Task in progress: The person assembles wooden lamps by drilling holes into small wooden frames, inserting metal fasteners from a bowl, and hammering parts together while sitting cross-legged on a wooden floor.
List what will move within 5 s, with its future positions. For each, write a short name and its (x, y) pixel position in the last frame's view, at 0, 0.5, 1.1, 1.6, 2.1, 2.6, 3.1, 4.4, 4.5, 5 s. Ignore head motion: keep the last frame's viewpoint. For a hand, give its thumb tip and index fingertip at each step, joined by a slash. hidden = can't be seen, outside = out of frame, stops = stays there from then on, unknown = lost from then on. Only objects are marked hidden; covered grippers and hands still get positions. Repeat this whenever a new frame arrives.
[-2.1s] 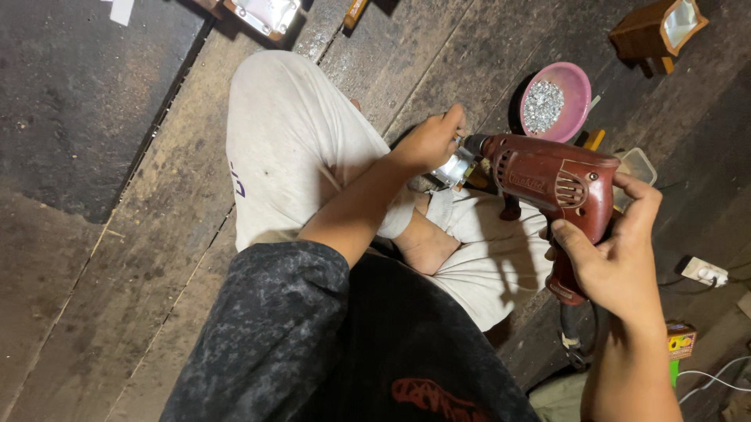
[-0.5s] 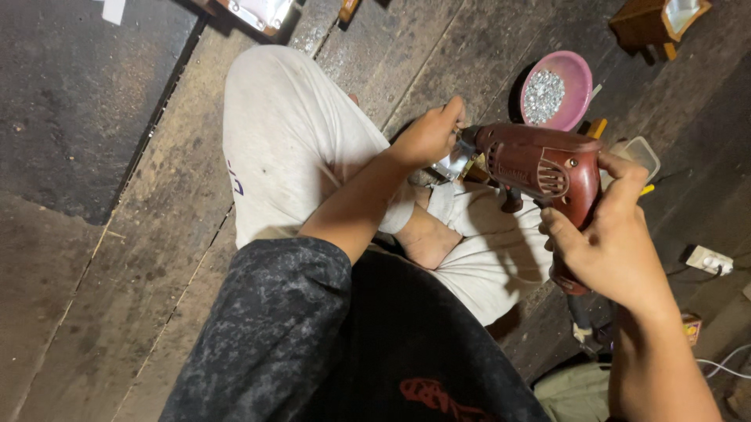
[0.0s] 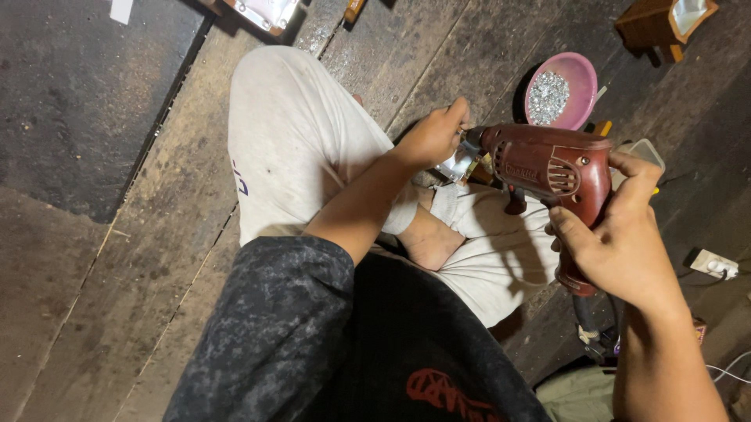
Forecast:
red electric drill: (547, 168) (550, 166) (628, 198) (681, 328) (587, 310) (565, 288) (590, 284) stops
small metal fastener: hidden hidden hidden hidden hidden hidden hidden (514, 129) (489, 135) (466, 127)
right hand: (563, 217)/(607, 166) (563, 216)/(607, 168) (612, 249)/(683, 202) (642, 358)/(664, 353) (565, 336)/(557, 312) (540, 308)/(535, 292) (609, 232)/(648, 232) (516, 136)/(515, 128) (496, 140)/(493, 134) (465, 133)/(465, 127)

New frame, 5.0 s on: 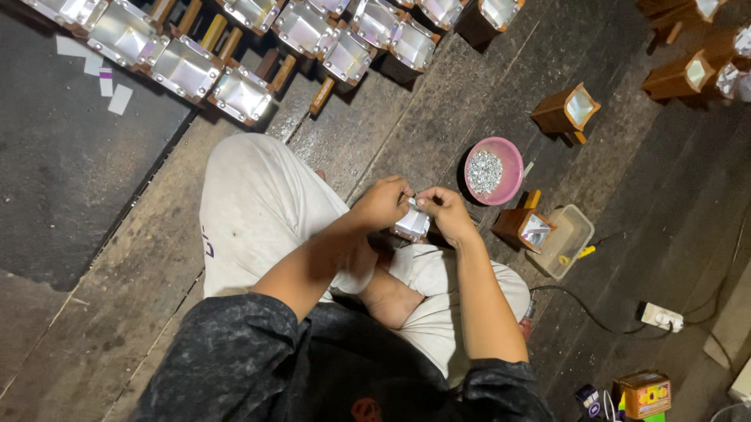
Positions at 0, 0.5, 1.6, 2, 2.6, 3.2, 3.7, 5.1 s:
claw hammer with red and black handle: (470, 245) (470, 245) (470, 245) (455, 230) (438, 236) (436, 234) (436, 234) (439, 324)
left hand: (407, 202)/(408, 196) (407, 202)/(409, 196) (407, 203)/(408, 198) (405, 203)/(406, 198) (407, 203)/(406, 197) (409, 203)/(406, 198) (409, 203)/(406, 200) (400, 205)/(427, 202)
right hand: (415, 202)/(415, 197) (415, 200)/(414, 195) (432, 201)/(441, 191) (446, 244)/(451, 238) (427, 253)/(439, 250) (424, 249)/(439, 227) (423, 249)/(435, 233) (426, 343)/(427, 311)

